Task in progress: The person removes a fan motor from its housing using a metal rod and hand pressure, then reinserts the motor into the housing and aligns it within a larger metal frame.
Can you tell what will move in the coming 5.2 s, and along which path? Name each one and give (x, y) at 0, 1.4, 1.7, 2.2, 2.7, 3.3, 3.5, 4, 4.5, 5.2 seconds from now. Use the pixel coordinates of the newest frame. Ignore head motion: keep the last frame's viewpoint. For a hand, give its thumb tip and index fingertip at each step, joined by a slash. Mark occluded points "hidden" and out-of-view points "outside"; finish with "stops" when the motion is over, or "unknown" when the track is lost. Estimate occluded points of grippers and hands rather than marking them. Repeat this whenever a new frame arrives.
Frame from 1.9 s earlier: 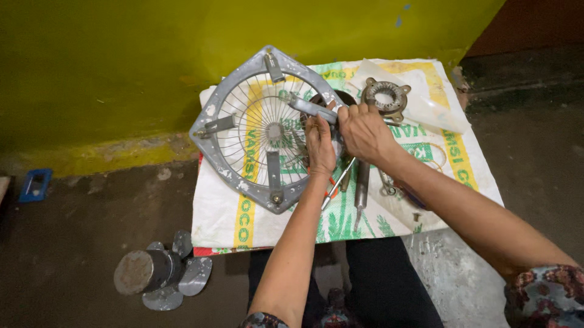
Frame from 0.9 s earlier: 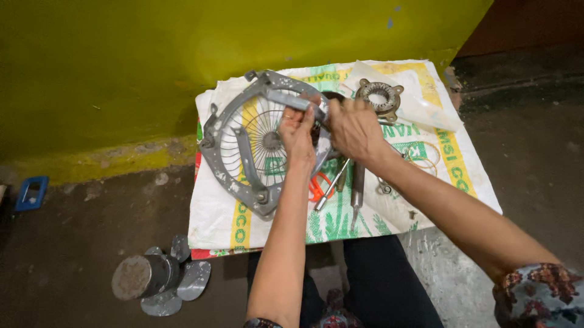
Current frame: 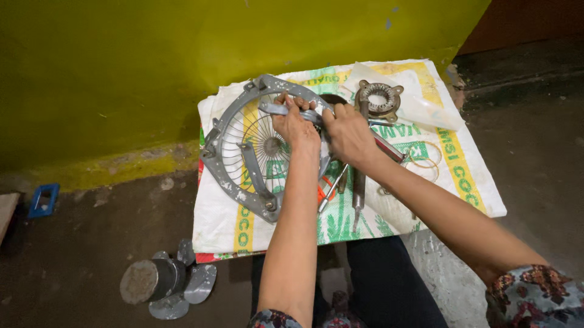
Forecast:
grey metal fan frame with wire grille: (267, 146) (270, 143) (272, 143) (274, 145) (274, 142) (289, 140) (292, 138) (294, 138) (305, 131) (327, 137)
vented motor end cover with four lugs: (378, 100) (378, 100) (378, 100) (381, 96) (377, 88) (372, 94) (374, 95) (379, 96) (379, 96) hidden
left hand: (292, 97)/(287, 95) (311, 113)/(298, 107) (323, 130)/(307, 126) (337, 163)/(319, 152) (336, 158)/(324, 149) (356, 141)/(341, 134) (362, 131)/(343, 125) (332, 90)/(319, 70) (324, 70)/(308, 72) (287, 111)/(260, 96)
right hand: (332, 130)/(330, 119) (332, 122)/(337, 118) (358, 94)/(362, 95) (354, 98)/(366, 91) (360, 95)/(370, 97) (365, 98)/(368, 101) (366, 92)/(371, 94) (341, 122)/(361, 107) (356, 106)/(355, 109) (375, 87)/(367, 86)

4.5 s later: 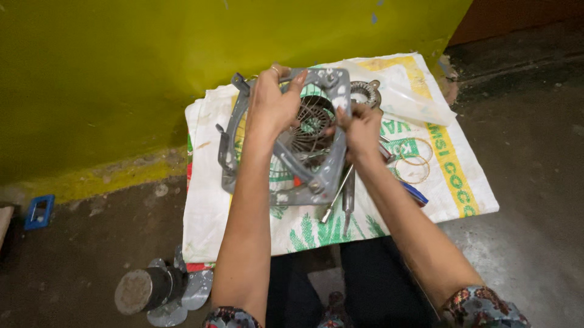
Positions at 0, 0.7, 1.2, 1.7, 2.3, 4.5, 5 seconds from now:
grey metal fan frame with wire grille: (287, 137) (311, 141) (313, 140) (318, 138) (312, 131) (322, 149) (322, 146)
dark round motor housing: (312, 120) (312, 120) (312, 120) (312, 120) (310, 123) (302, 62) (325, 136)
left hand: (300, 76)/(286, 78) (267, 118)/(240, 103) (263, 147)/(255, 138) (275, 157)/(262, 143) (265, 159)/(255, 142) (273, 170)/(273, 150) (271, 170)/(271, 149)
right hand: (339, 109)/(338, 112) (358, 89)/(350, 87) (367, 90)/(362, 94) (371, 82)/(365, 87) (332, 110)/(339, 91) (305, 43)/(312, 31) (311, 112)/(296, 116)

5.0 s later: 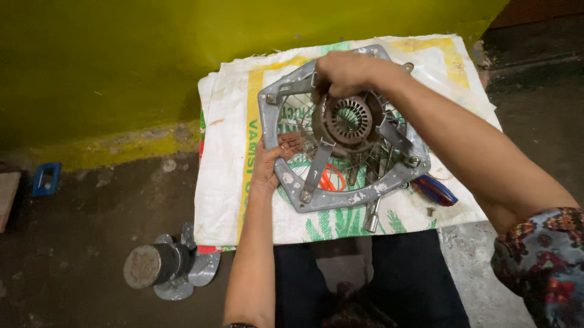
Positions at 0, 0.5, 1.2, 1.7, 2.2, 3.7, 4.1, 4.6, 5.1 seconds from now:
dark round motor housing: (348, 119) (342, 132) (337, 123) (337, 123) (337, 123) (333, 128) stops
left hand: (287, 153)/(288, 130) (288, 150)/(287, 132) (291, 144)/(282, 122) (306, 134)/(285, 127) (289, 129)/(276, 118) (315, 136)/(310, 109) (277, 111)/(280, 97) (323, 142)/(315, 65) (315, 111)/(305, 68)
right hand: (335, 92)/(318, 96) (331, 103)/(322, 102) (373, 131)/(377, 123) (397, 101)/(419, 93) (392, 114)/(409, 104) (353, 116)/(353, 105) (382, 89)/(371, 88) (334, 132)/(336, 87) (359, 89)/(336, 84)

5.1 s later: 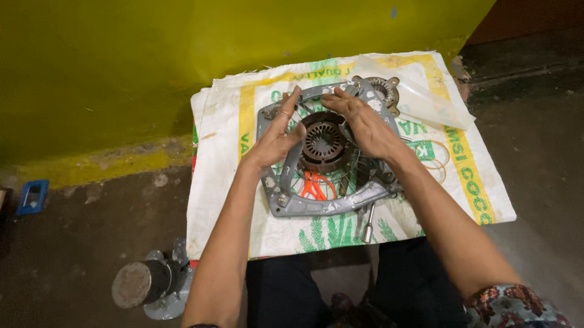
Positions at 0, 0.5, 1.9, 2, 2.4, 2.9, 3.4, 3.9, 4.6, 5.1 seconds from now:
left hand: (305, 127)/(294, 87) (302, 106)/(302, 94) (296, 108)/(298, 99) (296, 108)/(298, 99) (297, 109)/(298, 99) (295, 112)/(297, 102) (296, 111)/(298, 103) (294, 111)/(296, 103) (297, 110)/(291, 99) (297, 121)/(300, 148)
right hand: (346, 106)/(324, 102) (335, 108)/(317, 99) (336, 102)/(323, 110) (336, 103)/(325, 111) (337, 105)/(327, 112) (339, 106)/(328, 113) (336, 106)/(324, 109) (353, 131)/(358, 141) (350, 129)/(359, 142) (368, 114)/(355, 138)

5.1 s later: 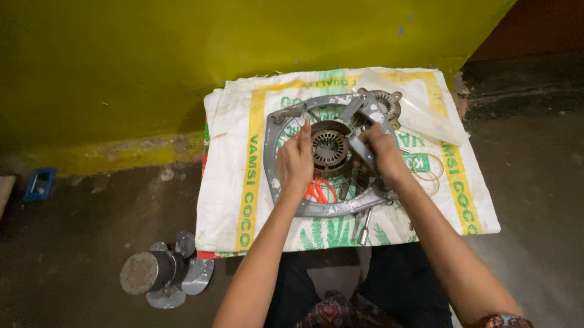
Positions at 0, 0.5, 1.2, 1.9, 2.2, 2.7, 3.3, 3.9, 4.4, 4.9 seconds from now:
grey metal fan frame with wire grille: (330, 155) (333, 154) (330, 155) (306, 132) (300, 137) (306, 159) (322, 153) (325, 154) (323, 149) (325, 139)
dark round motor housing: (328, 148) (329, 146) (339, 135) (400, 107) (401, 115) (389, 102) (365, 107) stops
left hand: (306, 128)/(307, 153) (291, 148)/(291, 175) (299, 155)/(300, 176) (304, 156)/(302, 164) (298, 159)/(296, 169) (278, 184)/(281, 196) (290, 175)/(295, 190) (288, 170)/(295, 186) (315, 174)/(328, 185) (281, 163)/(267, 152)
right hand: (376, 125)/(361, 147) (360, 133)/(365, 137) (366, 124)/(366, 122) (430, 103)/(435, 91) (430, 115)/(436, 107) (417, 103)/(423, 94) (377, 100)/(391, 97) (381, 125)/(387, 119) (352, 95)/(359, 83) (393, 101)/(413, 98)

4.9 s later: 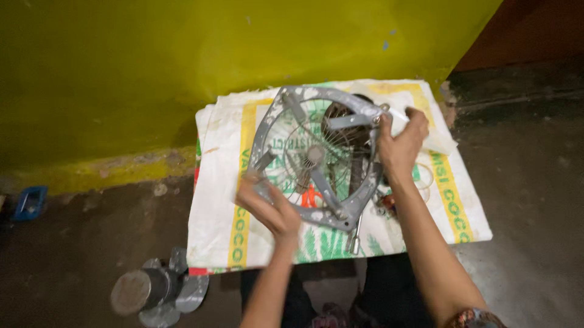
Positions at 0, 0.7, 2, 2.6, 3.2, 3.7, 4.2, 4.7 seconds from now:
grey metal fan frame with wire grille: (316, 155) (319, 135) (295, 124) (283, 127) (264, 125) (278, 125) (294, 131) (282, 132)
rusty metal pliers: (309, 174) (309, 174) (309, 174) (309, 174) (320, 164) (333, 159) (331, 153) (342, 158)
left hand: (272, 181)/(257, 171) (284, 166)/(299, 180) (253, 142)/(242, 131) (238, 158)/(225, 148) (218, 161)/(204, 156) (242, 161)/(224, 151) (268, 176)/(223, 109) (255, 112)/(240, 112)
right hand: (380, 118)/(399, 114) (374, 83)/(372, 84) (398, 134)/(396, 136) (317, 197)/(322, 186) (313, 194)/(312, 182) (327, 167)/(334, 173) (311, 155)/(318, 155) (327, 158)/(334, 155)

